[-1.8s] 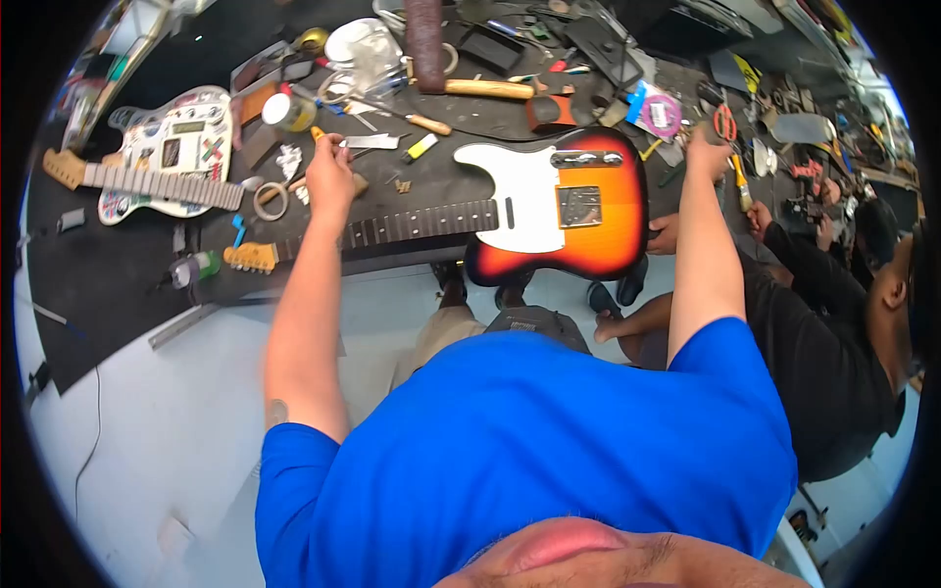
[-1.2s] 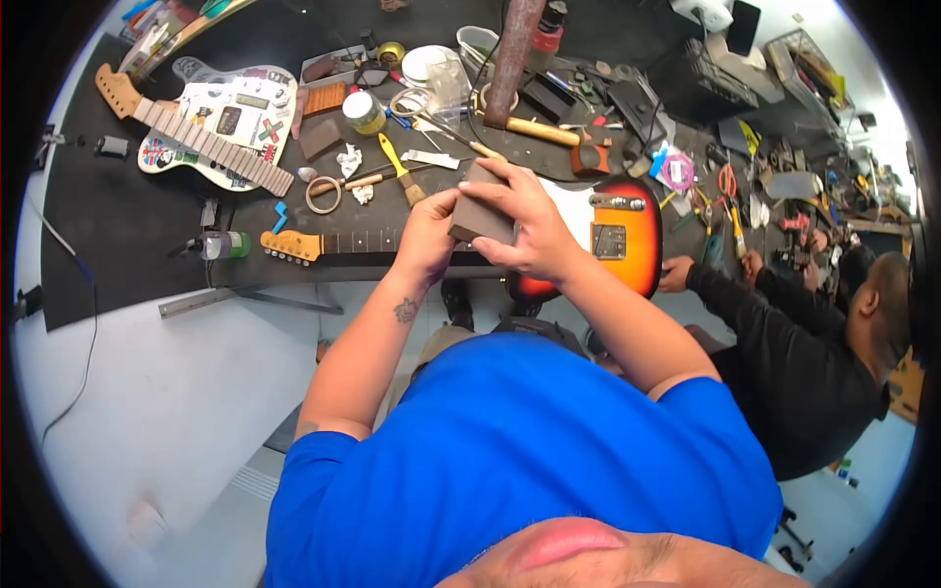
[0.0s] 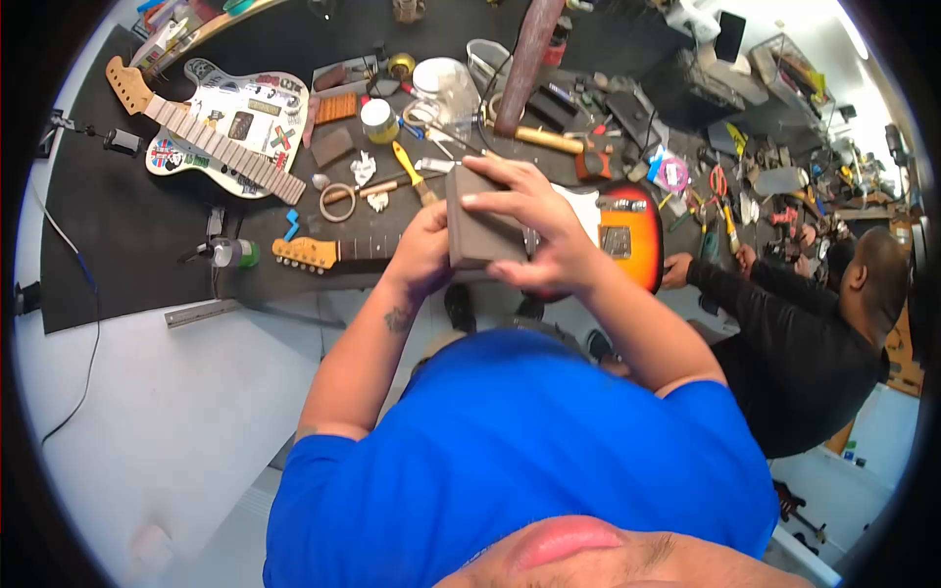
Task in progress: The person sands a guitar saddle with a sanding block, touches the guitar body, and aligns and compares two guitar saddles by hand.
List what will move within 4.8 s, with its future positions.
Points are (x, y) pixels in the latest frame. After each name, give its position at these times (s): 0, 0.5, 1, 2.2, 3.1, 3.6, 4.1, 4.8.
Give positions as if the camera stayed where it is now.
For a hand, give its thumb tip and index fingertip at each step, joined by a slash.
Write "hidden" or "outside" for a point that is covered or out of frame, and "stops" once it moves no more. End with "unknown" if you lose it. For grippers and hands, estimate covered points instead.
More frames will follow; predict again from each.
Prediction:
dark gray sanding block: (482, 220) (489, 228) (521, 181) (621, 152) (578, 111) stops
small brass guitar saddle: hidden hidden (483, 207) (563, 270) hidden hidden hidden hidden
left hand: (470, 215)/(480, 231) (480, 223)/(489, 240) (477, 211)/(479, 210) (563, 264)/(562, 261) (581, 261)/(575, 252) (537, 293)/(531, 287) (528, 290)/(524, 286) (464, 203)/(461, 193)
right hand: (493, 272)/(474, 202) (502, 286)/(476, 210) (531, 219)/(520, 152) (629, 131)/(621, 136) (656, 237)/(654, 236) (641, 245)/(641, 247) (637, 247)/(631, 251) (621, 269)/(633, 258)

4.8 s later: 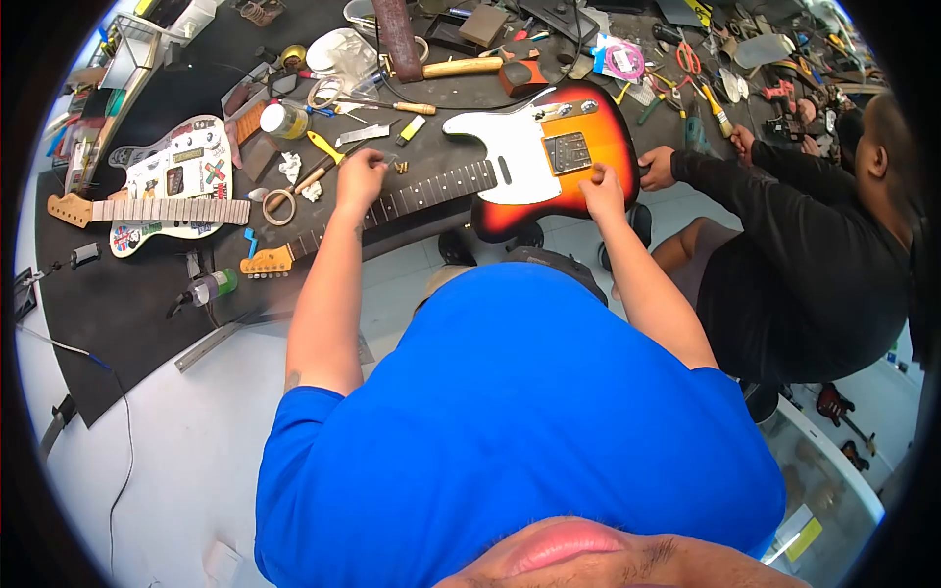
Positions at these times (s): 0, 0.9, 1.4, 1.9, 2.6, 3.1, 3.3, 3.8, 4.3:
left hand: (382, 166)/(377, 157) (374, 155)/(364, 148) (377, 182)/(370, 176) (384, 163)/(377, 163) (566, 168)/(567, 167) (573, 165)/(573, 166) (582, 159)/(580, 155) (581, 161)/(583, 154) (456, 264)/(448, 253)
right hand: (583, 182)/(596, 165) (591, 185)/(594, 160) (595, 187)/(595, 163) (594, 188)/(595, 162) (595, 186)/(596, 159) (598, 186)/(597, 160) (596, 182)/(596, 153) (603, 155)/(603, 152) outside

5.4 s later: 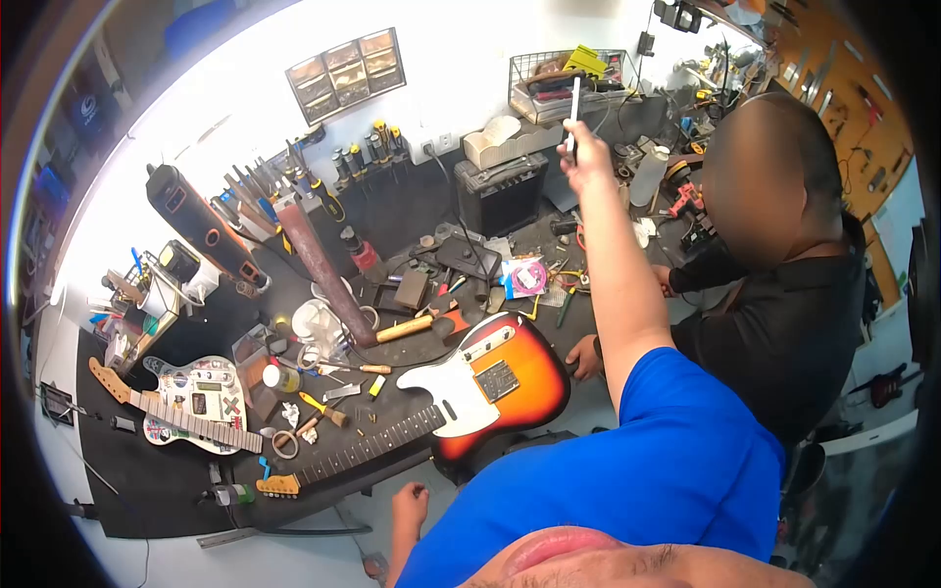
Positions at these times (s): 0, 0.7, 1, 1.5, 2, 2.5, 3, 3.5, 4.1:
black smartphone: (573, 115) (564, 53) hidden hidden hidden hidden hidden hidden hidden
left hand: (426, 492)/(422, 487) (448, 564)/(442, 566) (434, 534)/(428, 535) (383, 471)/(382, 471) (360, 420)/(359, 414) (354, 414)/(354, 415) (360, 401)/(355, 404) (423, 393)/(418, 386) (438, 388)/(441, 385)
right hand: (566, 121)/(568, 132) (535, 60)/(584, 56) (546, 55)/(588, 58) (510, 267)/(509, 264) (482, 398)/(480, 395) (492, 402)/(490, 398) (517, 390)/(519, 372) (470, 378)/(470, 375) (451, 379)/(451, 383)

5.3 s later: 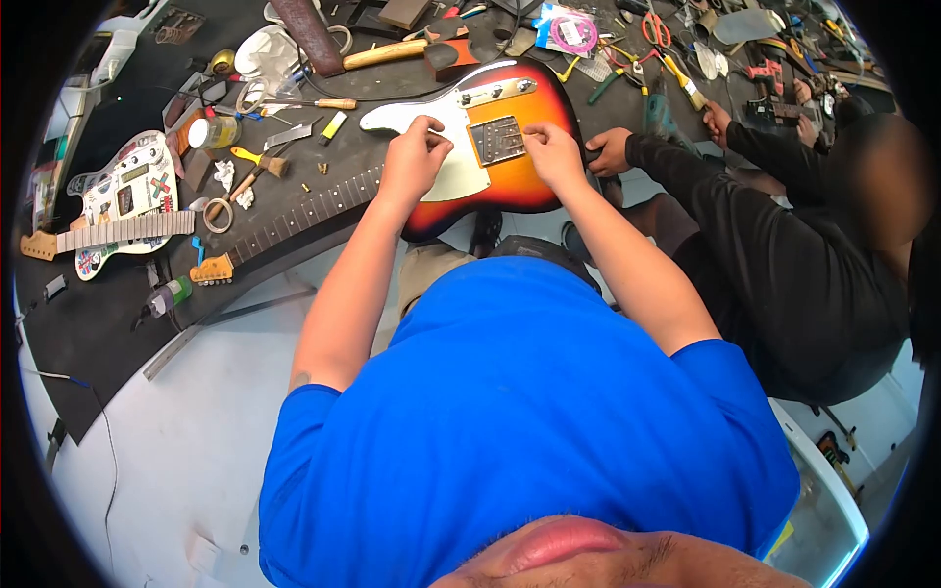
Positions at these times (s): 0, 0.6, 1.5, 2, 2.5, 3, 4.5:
left hand: (451, 146)/(441, 132) (487, 138)/(487, 121) (493, 140)/(486, 121) (493, 141)/(489, 120) (494, 141)/(489, 123) (510, 137)/(504, 123) (489, 131)/(487, 126)
right hand: (521, 138)/(523, 132) (524, 155)/(524, 134) (529, 158)/(524, 134) (529, 159)/(524, 134) (528, 159)/(523, 135) (527, 159)/(524, 136) (521, 150)/(521, 126)

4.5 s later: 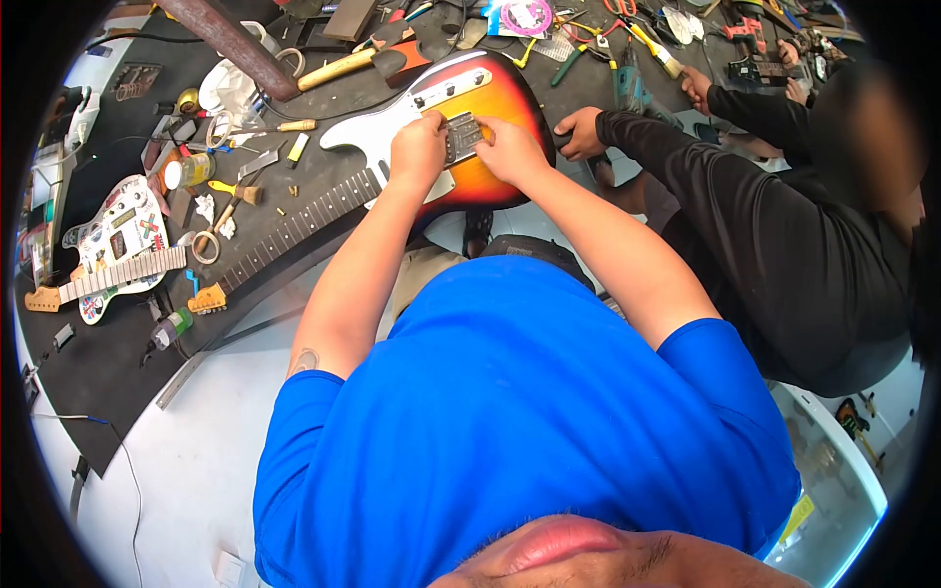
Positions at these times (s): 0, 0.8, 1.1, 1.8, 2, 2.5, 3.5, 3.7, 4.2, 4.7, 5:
small brass guitar saddle: hidden hidden hidden hidden hidden hidden (227, 232) (230, 250) (248, 252) (258, 242) (266, 247)
left hand: (444, 132)/(440, 127) (453, 127)/(453, 126) (460, 123)/(460, 122) (331, 203)/(325, 196) (328, 253)/(322, 249) (272, 258)/(267, 256) (233, 245)/(224, 225) (237, 263)/(228, 241) (251, 266)/(242, 244) (259, 256)/(256, 225) (271, 255)/(267, 230)
right hand: (480, 146)/(478, 122) (483, 147)/(481, 123) (482, 148)/(479, 123) (483, 152)/(478, 125) (484, 144)/(483, 119) (478, 150)/(478, 138) (289, 227)/(293, 215) (230, 250)/(236, 241) (249, 243)/(250, 238) (270, 256)/(259, 231) (275, 262)/(255, 245)

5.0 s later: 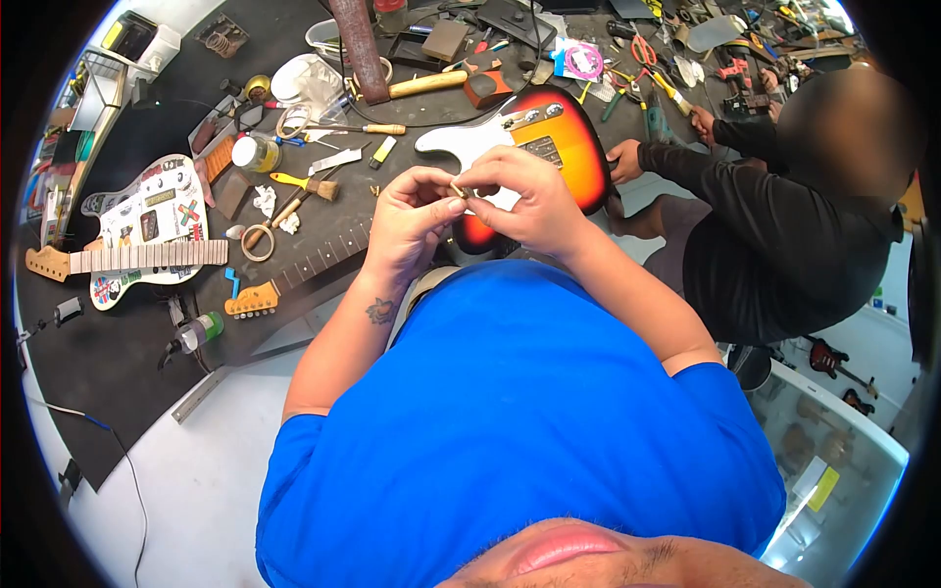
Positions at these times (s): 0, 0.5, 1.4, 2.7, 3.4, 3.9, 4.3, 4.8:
small brass guitar saddle: (457, 191) (468, 184) (472, 194) (506, 210) (489, 193) (494, 190) (494, 193) (474, 195)
small brass guitar saddle: (375, 190) (375, 190) (375, 190) hidden (479, 182) (483, 180) (484, 182) (463, 182)
left hand: (453, 202)/(451, 180) (454, 190)/(453, 175) (468, 209)/(464, 188) (379, 191)/(378, 179) (473, 190)/(471, 175) (482, 188)/(480, 173) (481, 189)/(480, 173) (462, 191)/(457, 172)
right hand: (472, 203)/(461, 181) (479, 199)/(477, 185) (482, 205)/(476, 199) (510, 218)/(515, 215) (493, 200)/(501, 199) (495, 200)/(503, 197) (495, 199)/(503, 200) (504, 185)/(505, 191)

